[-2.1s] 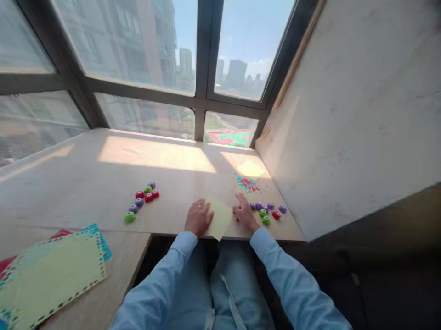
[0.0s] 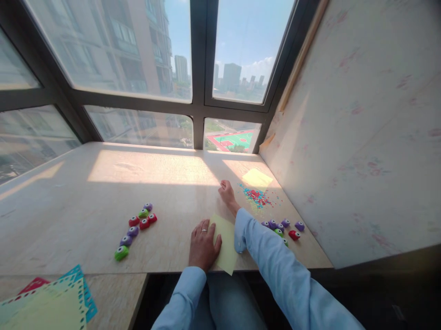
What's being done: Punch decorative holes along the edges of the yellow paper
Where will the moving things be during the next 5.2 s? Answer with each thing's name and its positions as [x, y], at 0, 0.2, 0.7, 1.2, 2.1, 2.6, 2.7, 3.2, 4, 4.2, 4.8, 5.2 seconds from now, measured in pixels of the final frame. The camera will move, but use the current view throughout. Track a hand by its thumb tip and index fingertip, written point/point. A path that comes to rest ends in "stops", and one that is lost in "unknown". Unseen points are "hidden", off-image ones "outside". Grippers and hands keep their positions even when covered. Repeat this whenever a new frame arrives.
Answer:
plain yellow paper square: [223, 244] [223, 244] [224, 244] [225, 244] [216, 234] [214, 232] [213, 230] [214, 228] [217, 228] [220, 228] stops
red craft punch: [152, 218] [152, 218] [152, 218] [152, 218] [152, 218] [152, 218] [152, 218] [152, 218] [152, 218] [152, 218] [157, 221] [174, 221]
left hand: [217, 235]/[216, 226] [217, 235]/[215, 225] [217, 234]/[215, 225] [217, 235]/[216, 226] [210, 234]/[204, 224] [215, 237]/[216, 232] [215, 237]/[214, 230] [217, 238]/[214, 228] [215, 238]/[214, 229] [186, 229]/[188, 220] [151, 223]/[156, 217] [174, 222]/[175, 218]
right hand: [221, 190]/[220, 182] [227, 188]/[227, 181] [218, 191]/[215, 183] [232, 184]/[231, 181] [231, 192]/[228, 188] [227, 204]/[223, 202] [227, 207]/[224, 206] [224, 216]/[222, 212] [230, 214]/[229, 211] [231, 213]/[231, 210] stops

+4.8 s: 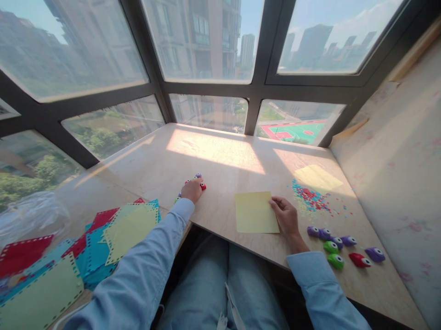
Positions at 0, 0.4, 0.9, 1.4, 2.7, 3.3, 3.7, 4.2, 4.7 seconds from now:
red craft punch: [203, 187] [215, 191] [233, 196] [234, 193] [234, 194] stops
left hand: [199, 186]/[203, 184] [215, 192]/[217, 189] [233, 197]/[235, 194] [233, 194]/[234, 191] [234, 195]/[234, 191] [238, 196]/[237, 194] [234, 193]/[236, 193] [236, 197]/[236, 191] [235, 197]/[237, 193]
right hand: [270, 201]/[270, 199] [272, 200]/[272, 198] [273, 199]/[273, 198] [274, 199]/[273, 198] [274, 200]/[273, 199] [272, 200]/[272, 199] [266, 205]/[263, 200] [257, 212]/[253, 205] [257, 212]/[252, 201]

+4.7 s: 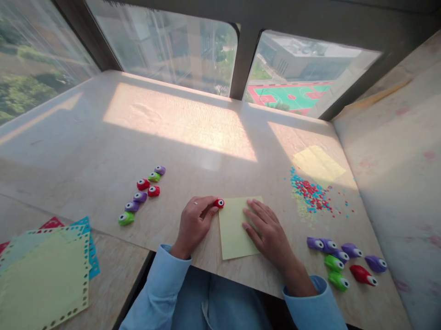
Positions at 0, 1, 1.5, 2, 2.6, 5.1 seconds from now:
left hand: [216, 207]/[219, 200] [217, 205]/[219, 195] [216, 193]/[209, 211] [227, 192]/[207, 208] [230, 195]/[209, 209] unknown
right hand: [247, 225]/[240, 209] [249, 226]/[244, 211] [257, 222]/[252, 211] [265, 218]/[258, 212] [267, 217]/[259, 212] [262, 219]/[254, 217]

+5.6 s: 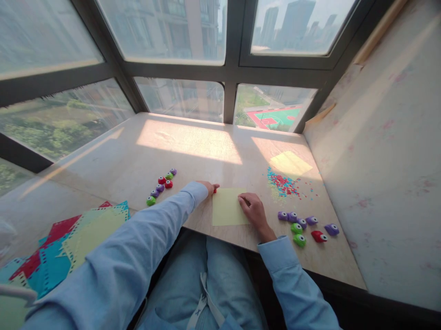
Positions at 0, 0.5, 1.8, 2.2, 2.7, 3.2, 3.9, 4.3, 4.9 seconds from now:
right hand: [241, 198]/[237, 199] [241, 199]/[237, 199] [231, 206]/[229, 197] stops

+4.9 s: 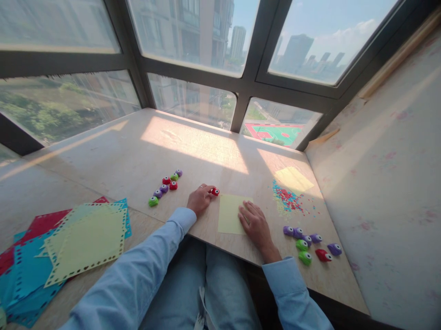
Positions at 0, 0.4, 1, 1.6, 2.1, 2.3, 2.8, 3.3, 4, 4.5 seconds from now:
plain yellow paper square: [236, 214] [236, 214] [237, 214] [237, 215] [240, 229] [238, 229] [237, 228] [236, 228] [240, 227] [240, 227]
left hand: [211, 195]/[216, 189] [213, 194]/[215, 189] [216, 198]/[215, 198] [216, 207]/[218, 209] [215, 207]/[218, 198] [217, 208]/[217, 191] [216, 208]/[217, 193] [215, 209]/[218, 196] stops
right hand: [241, 214]/[238, 208] [243, 214]/[240, 207] [246, 216]/[242, 209] [209, 243]/[220, 218] [234, 242]/[230, 236] [233, 244]/[229, 238] [230, 248]/[225, 241] [230, 250]/[227, 236] [217, 212]/[225, 208] [219, 213]/[225, 207]

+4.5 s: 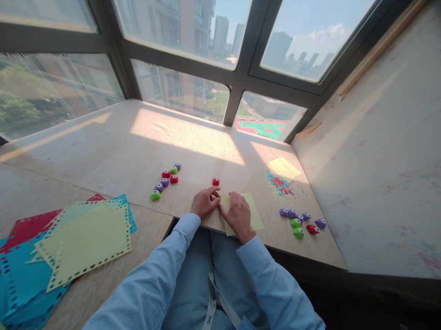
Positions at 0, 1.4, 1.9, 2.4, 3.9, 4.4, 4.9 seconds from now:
plain yellow paper square: [243, 213] [240, 202] [240, 204] [241, 205] [234, 210] [236, 211] [239, 211]
left hand: [217, 199]/[221, 189] [217, 199]/[222, 193] [216, 199]/[222, 194] [216, 199]/[222, 195] [213, 191]/[213, 188] [212, 189]/[209, 185] [221, 204]/[214, 201]
right hand: [222, 202]/[227, 197] [223, 200]/[221, 201] [223, 202]/[221, 204] [222, 201]/[220, 206] [238, 212]/[238, 205] [242, 217]/[240, 212] [238, 219]/[234, 215]

